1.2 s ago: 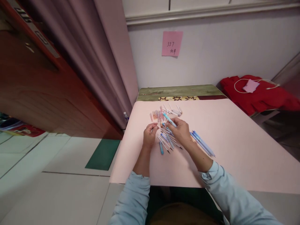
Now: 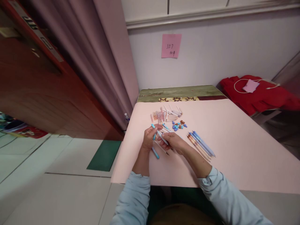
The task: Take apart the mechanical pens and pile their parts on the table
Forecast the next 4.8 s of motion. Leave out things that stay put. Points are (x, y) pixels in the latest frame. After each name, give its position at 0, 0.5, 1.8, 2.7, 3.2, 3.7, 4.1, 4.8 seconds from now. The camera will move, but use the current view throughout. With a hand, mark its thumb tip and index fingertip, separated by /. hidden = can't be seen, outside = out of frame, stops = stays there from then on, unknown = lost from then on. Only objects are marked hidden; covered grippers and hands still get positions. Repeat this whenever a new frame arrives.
light blue pen: (159, 133) (159, 133) (161, 134) (182, 135) (167, 138) (163, 157) stops
peach pen: (199, 148) (199, 148) (199, 148) (199, 148) (199, 148) (195, 141) (193, 136) (161, 135)
left hand: (156, 127)/(161, 129) (158, 128)/(159, 130) (160, 129)/(162, 129) (161, 132)/(163, 130) (162, 130)/(164, 130) (157, 126)/(161, 127) (157, 126)/(161, 127) (161, 130)/(163, 131)
right hand: (162, 135)/(160, 140) (158, 141)/(163, 142) (163, 141)/(166, 143) (181, 136)/(180, 135) (170, 139)/(168, 136) (200, 149)/(203, 150) (198, 144)/(198, 146) (162, 136)/(159, 140)

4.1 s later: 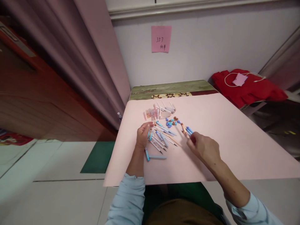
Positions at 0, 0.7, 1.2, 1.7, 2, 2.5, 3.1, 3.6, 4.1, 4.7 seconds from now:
peach pen: (186, 133) (154, 134) (151, 134) (152, 133) (152, 130) (154, 134) (154, 134) (164, 136) (174, 130) (170, 132)
left hand: (150, 125)/(154, 125) (153, 129)/(156, 129) (152, 129)/(155, 132) (152, 128)/(154, 132) (151, 127)/(155, 128) (151, 128)/(155, 129) (152, 128)/(154, 129) (153, 127)/(155, 128) (155, 130)/(158, 131) (158, 132)/(159, 131)
right hand: (191, 140)/(191, 142) (154, 135)/(152, 139) (151, 137)/(151, 140) (152, 138)/(153, 141) (151, 137)/(154, 140) (153, 133)/(151, 138) (153, 134)/(157, 141) (164, 137)/(168, 138) (171, 132)/(171, 131) (169, 132)/(169, 131)

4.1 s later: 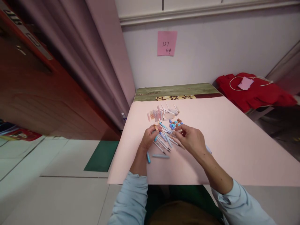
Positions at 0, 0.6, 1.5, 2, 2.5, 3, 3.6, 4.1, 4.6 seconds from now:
peach pen: (178, 131) (174, 133) (172, 136) hidden hidden hidden hidden hidden hidden
peach pen: (197, 144) (197, 144) (197, 144) (193, 139) (169, 130) (161, 134) (158, 129) (158, 130) (161, 131)
right hand: (174, 133)/(175, 132) (173, 133)/(173, 132) (176, 138)/(176, 136) (196, 142)/(198, 145) (172, 134)/(173, 138) (161, 133)/(159, 138) (159, 132)/(159, 138) (160, 132)/(161, 138) (162, 139)/(166, 137)

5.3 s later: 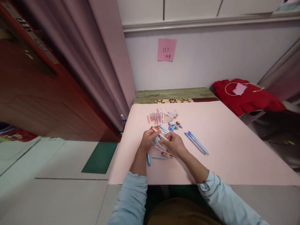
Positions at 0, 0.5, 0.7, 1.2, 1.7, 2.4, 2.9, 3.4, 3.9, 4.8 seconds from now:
peach pen: (161, 135) (165, 137) (173, 138) (181, 138) (177, 139) hidden hidden hidden hidden hidden
periwinkle blue pen: (195, 144) (195, 144) (195, 144) (195, 144) (195, 144) (189, 137) (160, 134) (157, 136) (158, 135) (160, 135)
right hand: (161, 140)/(165, 140) (166, 141)/(169, 141) (174, 140)/(175, 140) (183, 140)/(181, 140) (177, 140)/(178, 137) (197, 144)/(197, 145) (161, 135)/(163, 137) (159, 136)/(159, 142) (162, 140)/(164, 140) (162, 139)/(165, 142)

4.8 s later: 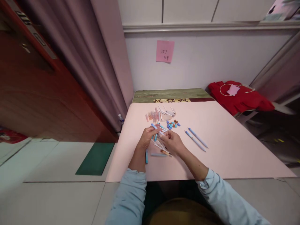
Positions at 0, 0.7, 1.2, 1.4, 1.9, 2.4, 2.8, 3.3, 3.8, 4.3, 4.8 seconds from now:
periwinkle blue pen: (159, 131) (160, 132) (163, 133) (172, 136) (178, 135) (183, 132) (173, 132) hidden hidden hidden hidden
periwinkle blue pen: (195, 141) (195, 141) (195, 141) (195, 141) (195, 141) (195, 141) (195, 141) (190, 133) (159, 131) stops
left hand: (160, 130)/(161, 129) (161, 131)/(162, 130) (161, 131)/(162, 130) (161, 130)/(163, 129) (163, 133)/(164, 133) (159, 129)/(160, 123) (154, 125)/(156, 123) (155, 125)/(156, 125) (158, 128)/(160, 127) (158, 128)/(158, 131) (158, 127)/(160, 125)
right hand: (161, 136)/(163, 138) (160, 137)/(164, 139) (165, 138)/(168, 138) (171, 137)/(173, 138) (180, 136)/(178, 137) (185, 133)/(183, 133) (176, 135)/(175, 131) (192, 137)/(193, 140) (158, 132)/(159, 135) (155, 135)/(158, 138) (160, 132)/(160, 138)

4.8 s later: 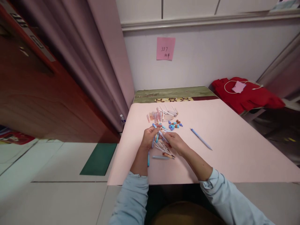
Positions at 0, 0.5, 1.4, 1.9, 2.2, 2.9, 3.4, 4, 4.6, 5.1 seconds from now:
periwinkle blue pen: (160, 133) (163, 133) (163, 133) (165, 134) (168, 137) (176, 138) (174, 134) (176, 135) (174, 135) hidden
periwinkle blue pen: (201, 139) (201, 139) (201, 139) (201, 139) (201, 139) (201, 139) (201, 139) (201, 139) (199, 136) (167, 133)
left hand: (160, 128)/(162, 126) (163, 132)/(164, 132) (163, 131)/(164, 128) (163, 132)/(165, 129) (164, 132)/(165, 130) (164, 133)/(166, 134) (163, 131)/(165, 133) (159, 128)/(162, 127) (159, 128)/(160, 126) (162, 130)/(163, 131)
right hand: (162, 134)/(162, 140) (167, 140)/(169, 141) (165, 138)/(168, 140) (167, 139)/(170, 142) (169, 141)/(173, 141) (179, 138)/(177, 137) (172, 135)/(172, 134) (179, 135)/(178, 131) (203, 140)/(204, 138) (166, 134)/(167, 137)

